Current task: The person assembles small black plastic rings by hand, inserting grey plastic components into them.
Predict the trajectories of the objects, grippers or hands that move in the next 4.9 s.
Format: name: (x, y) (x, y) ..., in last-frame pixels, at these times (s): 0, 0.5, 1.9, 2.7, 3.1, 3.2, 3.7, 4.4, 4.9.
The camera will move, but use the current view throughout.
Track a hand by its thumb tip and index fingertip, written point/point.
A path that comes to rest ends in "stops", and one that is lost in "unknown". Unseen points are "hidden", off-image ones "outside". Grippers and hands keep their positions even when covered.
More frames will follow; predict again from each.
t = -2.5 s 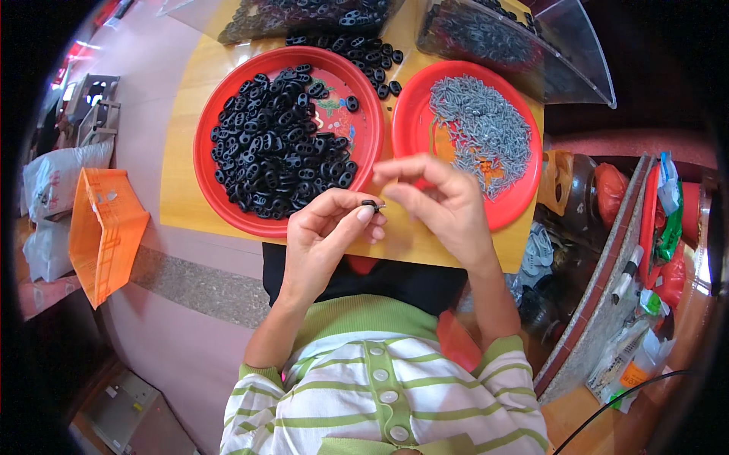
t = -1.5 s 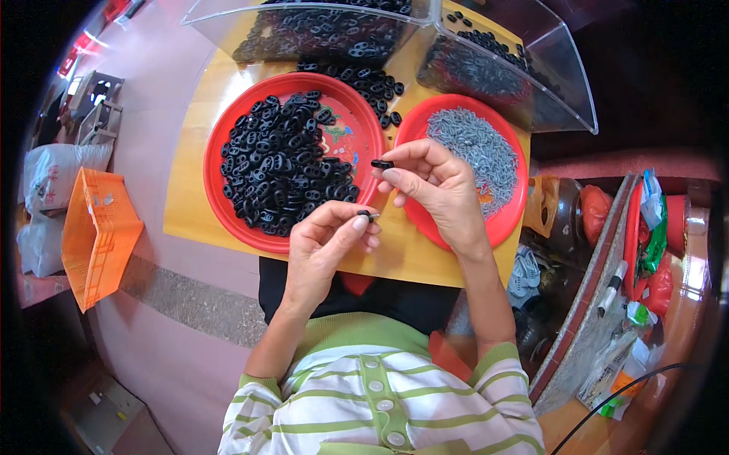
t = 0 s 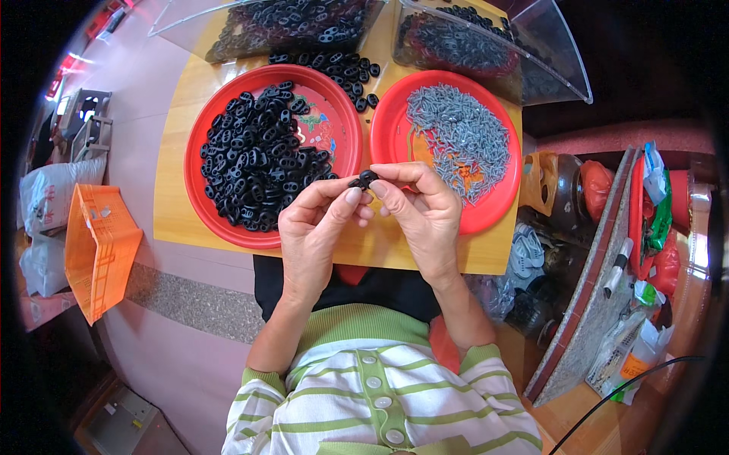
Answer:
black plastic oval ring: (358, 183) (361, 183) (375, 197) (516, 24) hidden hidden hidden hidden hidden
black plastic oval shell: (368, 177) (366, 180) (386, 193) (518, 22) hidden hidden hidden hidden hidden
black plastic oval ring: hidden hidden hidden hidden (322, 154) (324, 154) (302, 148) (356, 183) (361, 186)
left hand: (351, 194)/(359, 181) (352, 195)/(360, 178) (365, 210)/(366, 185) (307, 160)/(312, 139) (307, 162)/(310, 150) (306, 161)/(307, 150) (297, 151)/(293, 140) (352, 187)/(360, 179) (352, 189)/(367, 182)
right hand: (380, 187)/(378, 173) (374, 197)/(377, 177) (387, 214)/(389, 188) (524, 33)/(529, 21) (464, 95)/(465, 89) (420, 132)/(423, 126) (402, 134)/(409, 129) (391, 178)/(389, 170) (385, 187)/(379, 177)

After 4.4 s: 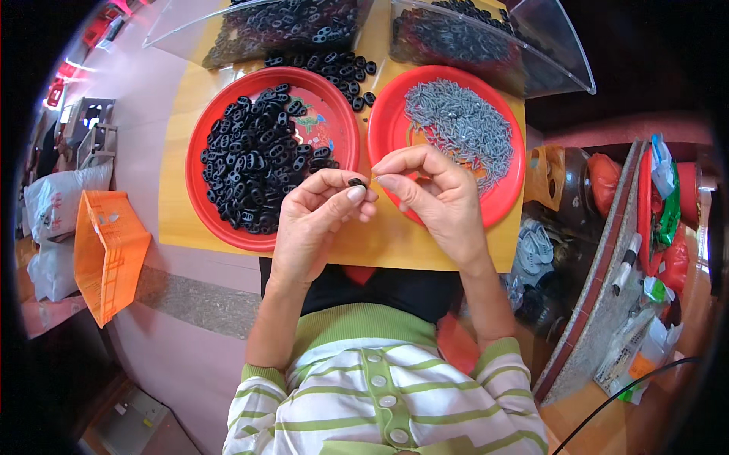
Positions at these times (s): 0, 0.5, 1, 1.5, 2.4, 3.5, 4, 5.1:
black plastic oval ring: (357, 183) (362, 187) (362, 187) (367, 188) (357, 213) (349, 173) (353, 181) (351, 180)
black plastic oval shell: (322, 152) (322, 152) (322, 152) (322, 152) (317, 152) (374, 171) (373, 177) (355, 175)
small grey pin: (374, 177) (374, 187) (371, 186) (375, 190) (368, 213) (359, 172) hidden hidden
left hand: (353, 188)/(361, 179) (353, 190)/(368, 182) (354, 190)/(366, 184) (366, 195)/(374, 190) (354, 218)/(362, 206) (343, 180)/(351, 168) (349, 187)/(357, 179) (347, 186)/(357, 178)
right hand: (392, 178)/(389, 170) (385, 187)/(380, 177) (384, 185)/(385, 179) (385, 193)/(387, 186) (337, 158)/(331, 142) (386, 179)/(381, 158) (386, 181)/(378, 161) (372, 182)/(364, 168)

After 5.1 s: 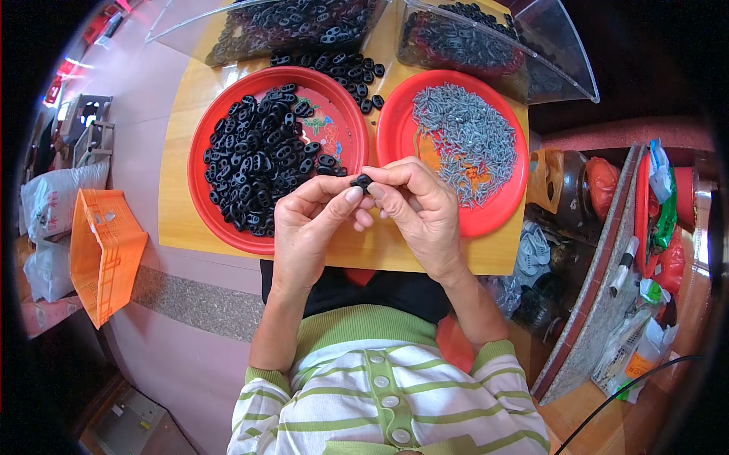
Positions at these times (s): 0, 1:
black plastic oval ring: (358, 184) (376, 186)
black plastic oval shell: (364, 180) (382, 183)
left hand: (353, 191)/(363, 183) (360, 197)/(361, 164)
right hand: (379, 186)/(371, 172) (383, 202)/(389, 173)

